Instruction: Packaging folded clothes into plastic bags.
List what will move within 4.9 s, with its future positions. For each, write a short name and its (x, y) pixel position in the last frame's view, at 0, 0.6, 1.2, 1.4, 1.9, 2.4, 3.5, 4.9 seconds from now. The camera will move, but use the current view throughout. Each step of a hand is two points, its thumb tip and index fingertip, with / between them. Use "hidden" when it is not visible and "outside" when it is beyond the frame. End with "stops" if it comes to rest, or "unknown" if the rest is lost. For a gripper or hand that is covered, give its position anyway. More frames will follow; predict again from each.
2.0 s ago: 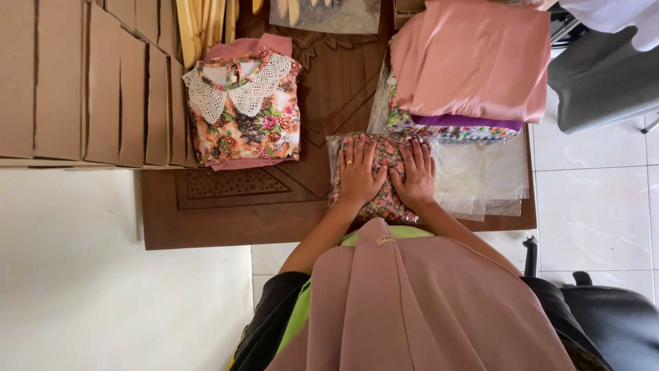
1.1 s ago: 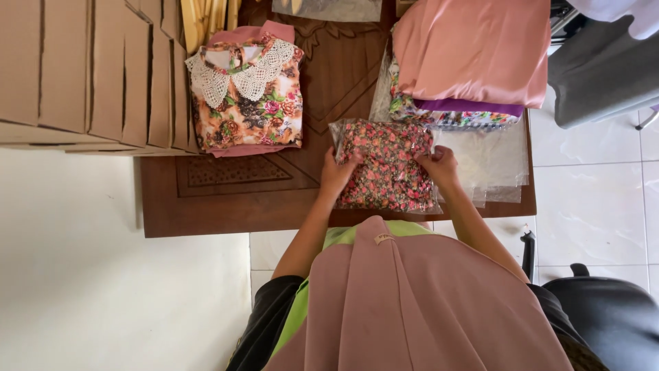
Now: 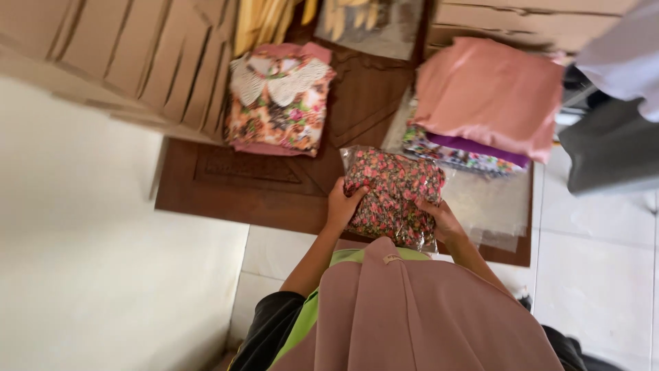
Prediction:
bagged dark pink floral garment: (394, 196) (260, 201) (177, 174) (173, 171) (157, 174) stops
left hand: (365, 187)/(355, 181) (227, 210)/(210, 205) (171, 171)/(130, 166) (202, 178)/(149, 166) (211, 182)/(167, 170) (318, 206)/(317, 176) (331, 132)/(327, 111) (382, 188)/(395, 165)
right hand: (418, 201)/(414, 196) (283, 209)/(281, 199) (209, 182)/(214, 164) (233, 180)/(230, 169) (251, 177)/(245, 171) (332, 162)/(330, 153) (345, 92)/(350, 78) (412, 181)/(419, 173)

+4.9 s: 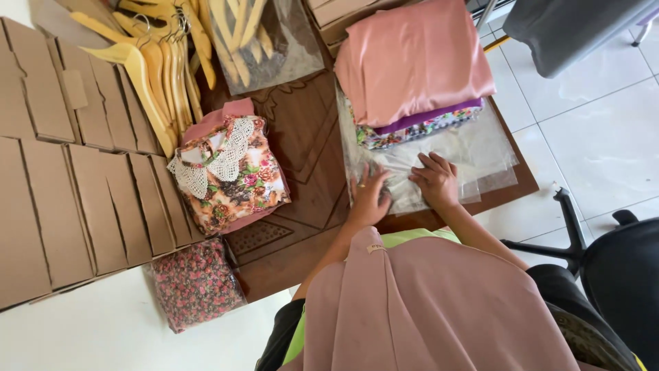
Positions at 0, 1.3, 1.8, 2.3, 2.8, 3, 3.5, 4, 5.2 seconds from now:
floral blouse with lace collar: (231, 173) (231, 173) (231, 173) (231, 173) (231, 173) (231, 173) (231, 173) (231, 173) (216, 184)
clear plastic bag: (402, 173) (385, 180) (306, 191) (264, 206) (272, 187) (281, 183) (312, 157) (323, 171) (291, 225)
left hand: (387, 197)/(389, 172) (352, 198)/(353, 183) (229, 232)/(231, 221) (188, 239)/(186, 229) (181, 201)/(185, 192) (194, 187)/(197, 179) (166, 197)/(173, 206) (254, 237)/(268, 227) (235, 219)/(236, 218)
right hand: (412, 179)/(414, 168) (424, 129)/(422, 125) (357, 153)/(367, 155) (301, 162)/(300, 161) (329, 148)/(331, 147) (336, 151)/(343, 139) (378, 110)/(379, 107) (390, 172)/(383, 170) (262, 229)/(244, 229)

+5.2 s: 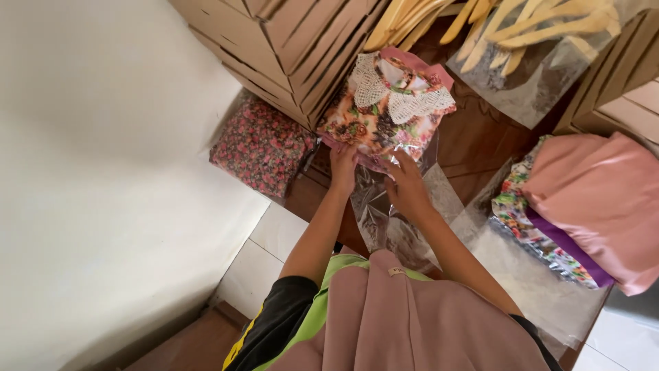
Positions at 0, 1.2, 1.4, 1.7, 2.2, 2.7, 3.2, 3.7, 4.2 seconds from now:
floral blouse with lace collar: (388, 108) (461, 118) (462, 182) (446, 212) (517, 283) (526, 295) (482, 281) (460, 252) (452, 228)
clear plastic bag: (399, 206) (399, 206) (399, 206) (399, 206) (399, 206) (415, 183) (424, 170) (408, 163) (407, 169)
left hand: (352, 143)/(348, 142) (420, 72)/(426, 75) (421, 105)/(434, 110) (441, 159)/(448, 153) (461, 253)/(461, 219) (445, 256)/(446, 253) (462, 216)/(462, 215) (436, 235)/(463, 220) (431, 254)/(468, 221)
right hand: (387, 179)/(380, 164) (375, 166)/(391, 144) (393, 176)/(412, 154) (431, 212)/(451, 194) (501, 312)/(516, 293) (549, 357)/(553, 332) (556, 346)/(551, 322) (526, 304)/(516, 285) (460, 249)/(451, 237)

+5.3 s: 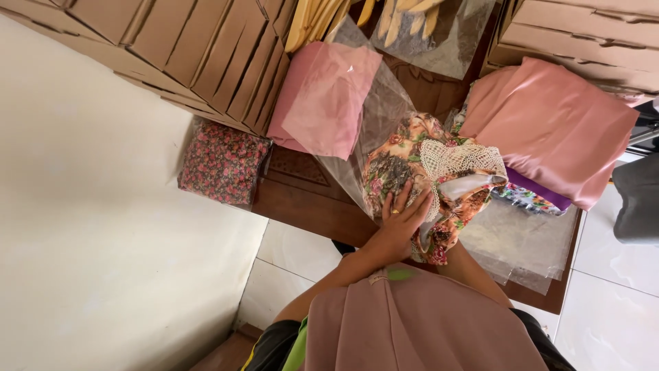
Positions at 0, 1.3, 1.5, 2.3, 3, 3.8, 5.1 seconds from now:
floral blouse with lace collar: (430, 183) (418, 176) (421, 172) (402, 174) (392, 174) (397, 160) (403, 172)
clear plastic bag: (373, 129) (397, 154) (417, 149) (422, 181) (409, 182) (415, 169) (427, 214)
left hand: (407, 238)/(431, 196) (442, 219)/(486, 197) (417, 223)/(461, 203) (461, 272)/(484, 249) (401, 231)/(408, 211) (394, 219)/(380, 209) (430, 262)/(435, 255)
right hand: (430, 190)/(411, 183) (438, 203)/(454, 185) (435, 205)/(451, 188) (447, 194)/(453, 182) (482, 217)/(482, 207) (422, 195)/(421, 194) (400, 194)/(405, 176)

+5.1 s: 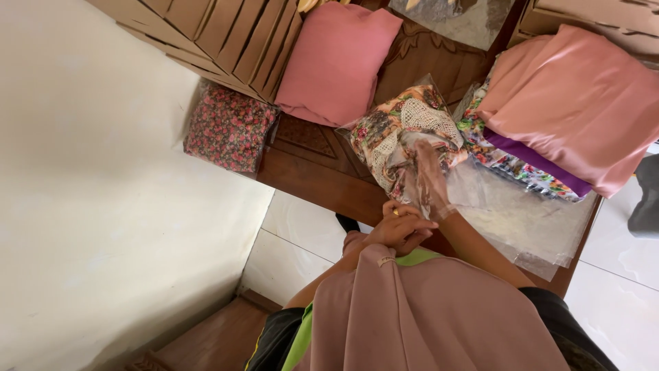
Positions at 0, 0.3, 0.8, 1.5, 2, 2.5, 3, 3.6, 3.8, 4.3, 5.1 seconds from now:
floral blouse with lace collar: (408, 140) (406, 141) (405, 142) (404, 144) (419, 153) (425, 183) (431, 188) (418, 209) (416, 208) (413, 201) (418, 162)
clear plastic bag: (417, 157) (415, 156) (411, 154) (412, 162) (425, 170) (442, 193) (446, 198) (434, 195) (433, 192) (430, 177) (424, 134)
left hand: (429, 233)/(434, 224) (431, 242)/(436, 237) (425, 238)/(436, 238) (408, 208)/(415, 200) (403, 177)/(388, 130) (402, 214)/(393, 188) (462, 180)/(456, 143) (416, 175)/(392, 162) (432, 146)/(420, 131) (401, 117)/(404, 120) (356, 114)/(357, 110)
right hand: (403, 163)/(409, 144) (397, 163)/(398, 139) (390, 155)/(378, 135) (415, 211)/(408, 182) (432, 262)/(439, 226) (520, 258)/(514, 256) (514, 264)/(495, 268) (481, 215)/(471, 216) (498, 202)/(491, 201) (509, 193)/(503, 192) (507, 145)/(504, 139)

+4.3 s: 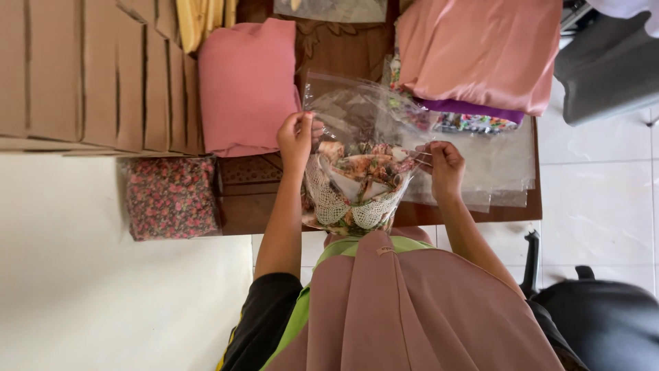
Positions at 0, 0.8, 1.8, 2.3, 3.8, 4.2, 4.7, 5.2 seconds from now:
floral blouse with lace collar: (357, 189) (342, 157) (347, 155) (352, 178) (347, 169) stops
clear plastic bag: (362, 160) (336, 129) (348, 148) (352, 178) (347, 169) stops
left hand: (310, 116)/(315, 117) (263, 136)/(262, 131) (302, 173)/(299, 155) (311, 157)/(299, 152) (342, 144)/(332, 125) stops
right hand: (435, 146)/(429, 147) (412, 110)/(407, 105) (387, 153)/(387, 141) (390, 138)/(395, 137) (351, 147)/(355, 126) stops

